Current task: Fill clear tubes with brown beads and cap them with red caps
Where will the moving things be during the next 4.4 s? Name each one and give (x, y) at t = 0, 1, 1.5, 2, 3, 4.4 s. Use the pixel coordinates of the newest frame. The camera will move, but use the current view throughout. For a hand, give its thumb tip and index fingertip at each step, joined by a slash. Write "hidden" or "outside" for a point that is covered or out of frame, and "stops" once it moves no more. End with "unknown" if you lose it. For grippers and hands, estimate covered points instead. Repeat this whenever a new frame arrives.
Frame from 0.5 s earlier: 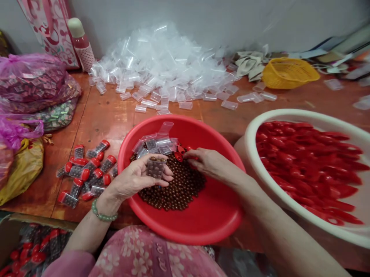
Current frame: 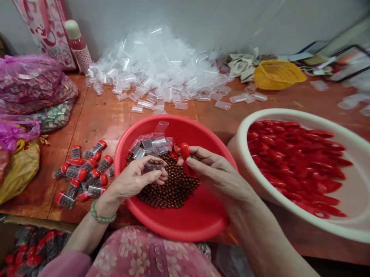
clear tube of brown beads: (154, 165) (158, 178) (157, 175) (157, 175) (146, 169) (145, 172)
red cap: (186, 154) (160, 171) (165, 168) (169, 163) (167, 172) (164, 164)
left hand: (168, 177)/(169, 170) (170, 186)/(176, 176) (165, 181)/(170, 175) (164, 180)/(167, 178) (165, 179)/(156, 166) (139, 152)/(162, 166)
right hand: (185, 160)/(178, 154) (163, 168)/(155, 170) (168, 165)/(164, 170) (174, 162)/(169, 163) (182, 162)/(176, 170) (169, 167)/(163, 160)

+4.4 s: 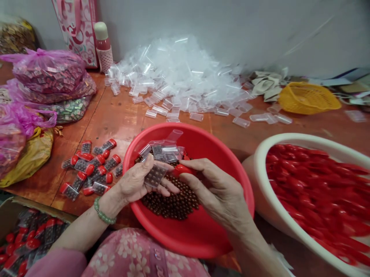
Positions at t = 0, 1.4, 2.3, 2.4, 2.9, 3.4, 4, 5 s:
clear tube of brown beads: (156, 175) (159, 173) (158, 170) (160, 171) (160, 182) (146, 183) (110, 158) (91, 147)
red cap: (182, 170) (166, 165) (162, 165) (164, 166) (163, 171) (150, 175) (118, 157) (99, 148)
left hand: (153, 154)/(174, 172) (173, 180)/(173, 178) (171, 174)/(168, 186) (173, 176)/(169, 188) (162, 156)/(170, 180) (146, 162)/(152, 178) (118, 152)/(120, 147) (150, 163)/(155, 163)
right hand: (183, 174)/(177, 166) (167, 169)/(165, 163) (152, 184)/(160, 158) (154, 183)/(160, 158) (155, 184)/(158, 163) (154, 187)/(152, 162) (171, 161)/(171, 157) (177, 180)/(169, 178)

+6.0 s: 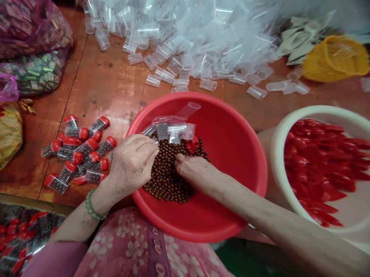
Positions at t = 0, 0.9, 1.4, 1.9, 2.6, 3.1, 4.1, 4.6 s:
clear tube of brown beads: (154, 142) (159, 146) (182, 162) (186, 170) (182, 164) (183, 164) (181, 154) (174, 154)
handful of brown beads: (178, 163) (167, 163) (190, 162) (194, 170) (182, 165) (183, 164) (181, 155) (174, 155)
left hand: (157, 152)/(160, 152) (152, 147)/(160, 143) (188, 181)/(188, 147) (204, 186)/(199, 158) (195, 179)/(192, 147) (198, 174)/(191, 161) (198, 170)/(194, 153) (190, 168)/(190, 154)
right hand: (184, 166)/(181, 170) (155, 181)/(149, 162) (183, 185)/(170, 162) (196, 198)/(180, 156) (207, 189)/(216, 176) (213, 206)/(205, 146) (191, 182)/(193, 147) (183, 165)/(177, 152)

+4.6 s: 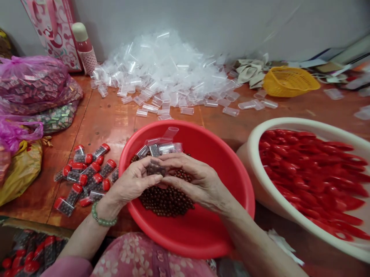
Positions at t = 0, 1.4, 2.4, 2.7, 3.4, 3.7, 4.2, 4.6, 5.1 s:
clear tube of brown beads: (155, 168) (155, 169) (157, 170) (150, 160) (153, 163) (150, 167) (151, 175) (149, 172) (154, 174)
red cap: hidden hidden (188, 158) (188, 158) (179, 161) (174, 163) (167, 177) (168, 167) (171, 160)
handful of brown beads: (155, 168) (155, 170) (157, 170) (150, 160) (153, 163) (150, 166) (152, 175) (149, 171) (154, 174)
left hand: (167, 178)/(167, 167) (155, 158)/(166, 166) (169, 177)/(171, 173) (159, 164)/(159, 154) (164, 167)/(165, 159) (165, 172)/(162, 168) (171, 185)/(166, 174) (169, 177)/(169, 174) (172, 180)/(172, 163)
right hand: (163, 177)/(156, 166) (178, 180)/(164, 158) (198, 175)/(188, 137) (179, 153)/(173, 152) (185, 164)/(184, 158) (187, 168)/(185, 173) (169, 182)/(170, 190) (173, 177)/(173, 171) (177, 167)/(169, 158)

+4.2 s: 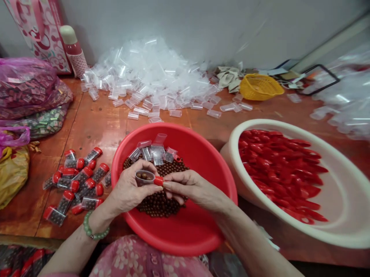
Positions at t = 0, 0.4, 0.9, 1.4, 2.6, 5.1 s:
clear tube of brown beads: (145, 178) (142, 175) (146, 177) (143, 179) (137, 186) (59, 201)
red cap: (158, 181) (159, 173) (161, 166) (133, 175) (142, 174) (63, 203)
handful of brown beads: (145, 178) (142, 175) (147, 177) (147, 179) (135, 187) hidden
left hand: (163, 187)/(159, 176) (161, 179)/(162, 176) (164, 182)/(163, 166) (167, 194)/(159, 194) (136, 157)/(151, 185) (59, 207)/(60, 197)
right hand: (161, 185)/(162, 192) (164, 179)/(165, 174) (168, 170)/(160, 161) (153, 175)/(143, 172) (138, 193)/(136, 168) (150, 198)/(142, 195)

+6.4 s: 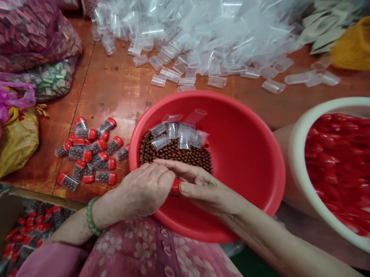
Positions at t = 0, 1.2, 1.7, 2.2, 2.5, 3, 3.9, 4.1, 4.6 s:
clear tube of brown beads: (168, 187) (163, 178) (111, 159) (79, 147) stops
red cap: (176, 187) (169, 181) (117, 154) (89, 140) stops
left hand: (167, 184)/(170, 184) (175, 180)/(169, 181) (96, 148)/(87, 134) (171, 165)/(166, 163) (167, 167)/(165, 158) (184, 169)/(195, 148) (174, 164)/(175, 161) (166, 162)/(168, 166) (186, 163)/(187, 157)
right hand: (179, 188)/(153, 162) (168, 192)/(149, 148) (194, 154)/(189, 148) (187, 146)/(181, 142) (188, 145)/(185, 141) (184, 156)/(179, 151) (185, 167)/(187, 160) (168, 180)/(169, 172) (168, 179)/(163, 175)

